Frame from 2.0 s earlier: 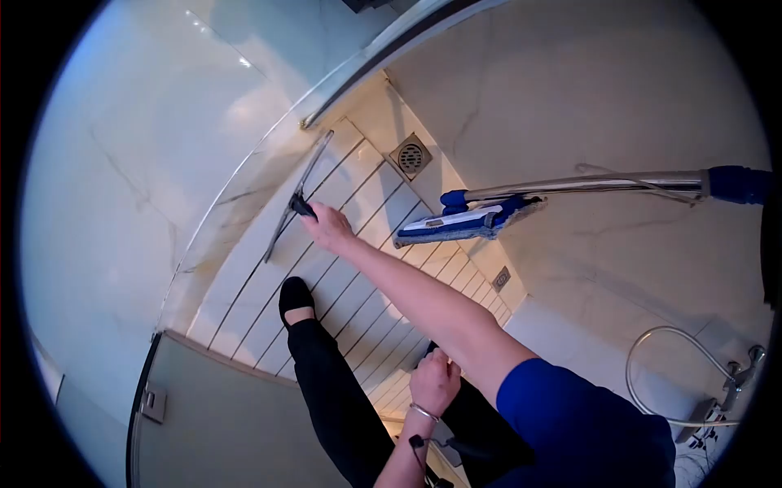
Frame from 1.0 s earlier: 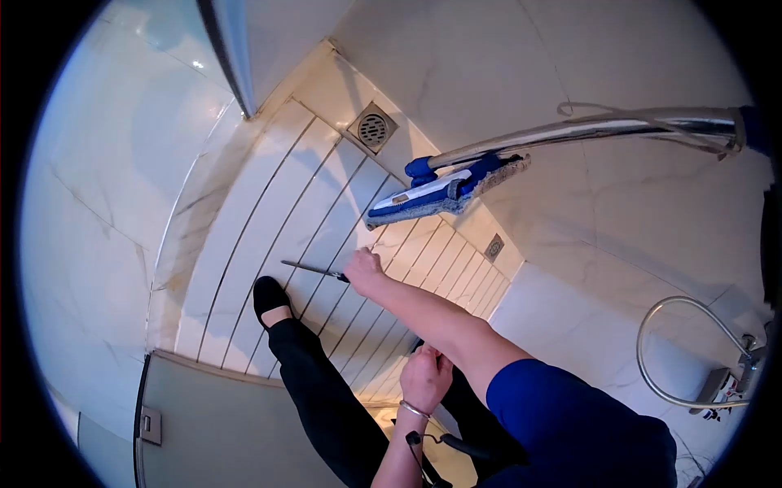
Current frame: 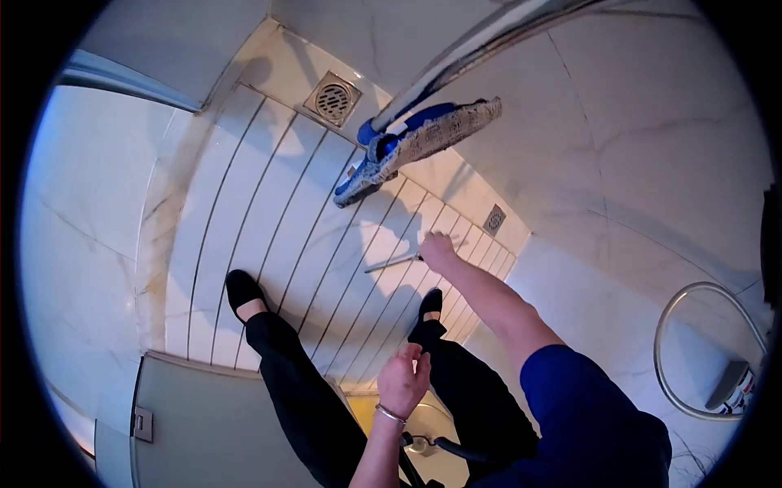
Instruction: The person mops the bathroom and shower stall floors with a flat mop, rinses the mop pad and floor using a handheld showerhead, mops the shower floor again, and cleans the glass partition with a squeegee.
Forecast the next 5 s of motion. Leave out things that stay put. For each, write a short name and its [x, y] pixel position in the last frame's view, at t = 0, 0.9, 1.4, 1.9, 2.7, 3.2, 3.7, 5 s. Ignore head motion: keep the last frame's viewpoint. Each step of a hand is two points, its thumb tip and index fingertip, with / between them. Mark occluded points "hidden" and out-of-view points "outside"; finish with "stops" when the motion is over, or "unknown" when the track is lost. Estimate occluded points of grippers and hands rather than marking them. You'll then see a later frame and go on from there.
black-handled squeegee: [417, 256] [382, 264] [466, 240] [406, 244] [432, 237] [404, 273] [443, 293] [412, 87]
blue flat mop with gray pad: [409, 146] [409, 146] [409, 146] [409, 146] [409, 146] [409, 146] [378, 184] [239, 226]
left hand: [427, 357]/[420, 352] [426, 354]/[419, 350] [430, 357]/[421, 352] [427, 357]/[421, 352] [376, 352]/[375, 352] [460, 97]/[359, 12] [502, 109]/[437, 84] [96, 425]/[93, 415]
right hand: [429, 253]/[428, 251] [420, 290]/[422, 268] [476, 255]/[463, 258] [400, 248]/[398, 252] [422, 242]/[417, 248] [410, 290]/[407, 298] [443, 312]/[435, 311] [392, 119]/[401, 120]

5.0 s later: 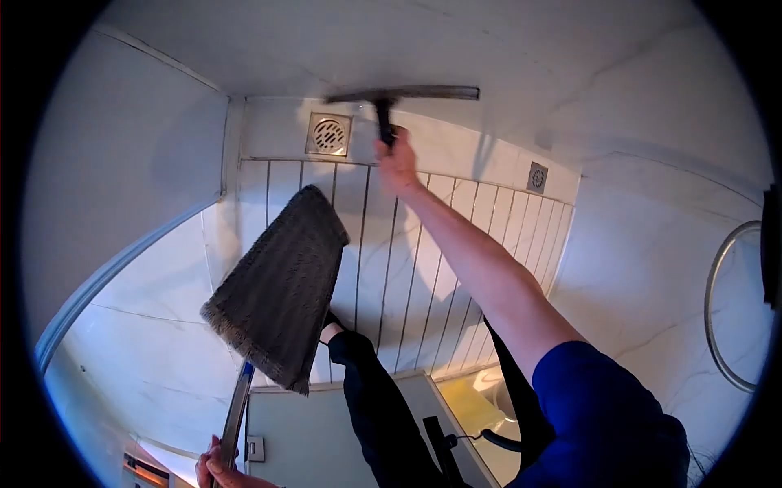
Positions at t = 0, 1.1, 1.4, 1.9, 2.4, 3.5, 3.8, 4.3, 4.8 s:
black-handled squeegee: [384, 101] [279, 343] [317, 264] [346, 217] [357, 207] [358, 211] [361, 216] [438, 257] [474, 257]
blue flat mop with gray pad: [283, 290] [299, 286] [301, 286] [306, 281] [306, 287] [305, 290] [305, 285] [310, 253] [280, 205]
left hand: [211, 463]/[209, 458] [251, 448]/[251, 443] [243, 443]/[241, 436] [250, 449]/[237, 441] [255, 458]/[242, 452] [249, 461]/[240, 452] [264, 464]/[248, 458] [235, 436]/[199, 416] [138, 344]/[87, 291]
right hand: [379, 142]/[389, 136] [300, 322]/[300, 316] [323, 244]/[331, 237] [354, 202]/[362, 199] [366, 200]/[378, 194] [367, 204]/[377, 198] [369, 207]/[376, 201] [443, 270]/[449, 278] [464, 266]/[467, 269]

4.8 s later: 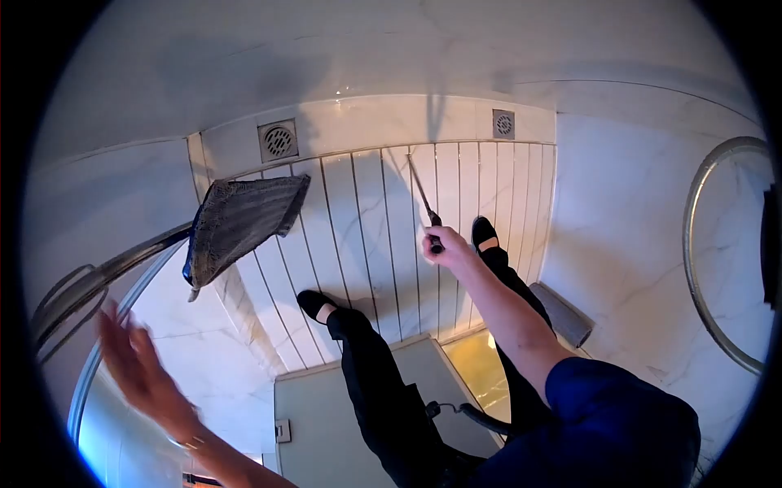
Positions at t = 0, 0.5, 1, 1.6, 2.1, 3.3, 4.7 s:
black-handled squeegee: [434, 220] [416, 208] [328, 282] [344, 271] [383, 245] [263, 307] [253, 269]
left hand: [133, 333]/[105, 314] [391, 416]/[384, 411] [378, 419]/[375, 416] [375, 419]/[371, 415] [371, 425]/[366, 423] [332, 445]/[326, 443] [325, 446]/[318, 441]
right hand: [425, 231]/[429, 232] [399, 214]/[407, 219] [321, 293]/[327, 298] [336, 276]/[338, 280] [385, 240]/[378, 254] [264, 314]/[269, 319] [253, 279]/[263, 284]

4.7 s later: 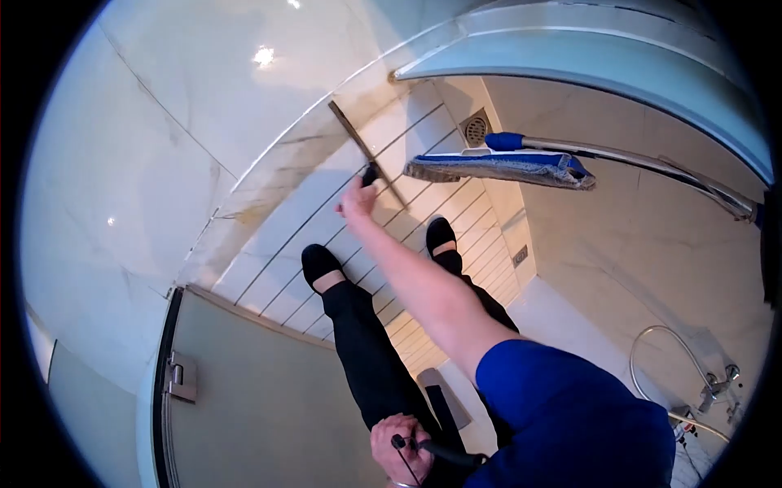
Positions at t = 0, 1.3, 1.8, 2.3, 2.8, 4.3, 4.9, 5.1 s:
black-handled squeegee: [373, 168] [327, 199] [391, 173] [292, 128] [344, 165] [294, 199] [271, 180] [289, 206]
left hand: [419, 432]/[414, 424] [423, 430]/[422, 427] [445, 422]/[443, 422] [477, 329]/[467, 324] [476, 320]/[466, 316] [470, 325]/[462, 322] stops
right hand: [359, 174]/[355, 189] [338, 219]/[331, 225] [390, 171]/[397, 189] [311, 121]/[302, 142] [340, 165]/[346, 182] [314, 198]/[313, 184] [288, 171]/[288, 166] [308, 207]/[305, 192]

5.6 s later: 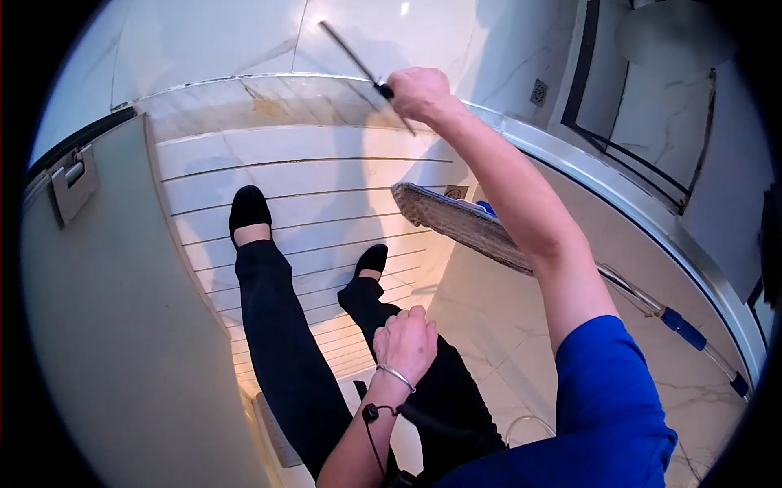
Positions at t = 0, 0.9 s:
black-handled squeegee: [381, 89] [329, 147]
right hand: [398, 104]/[397, 101] [339, 135]/[335, 137]

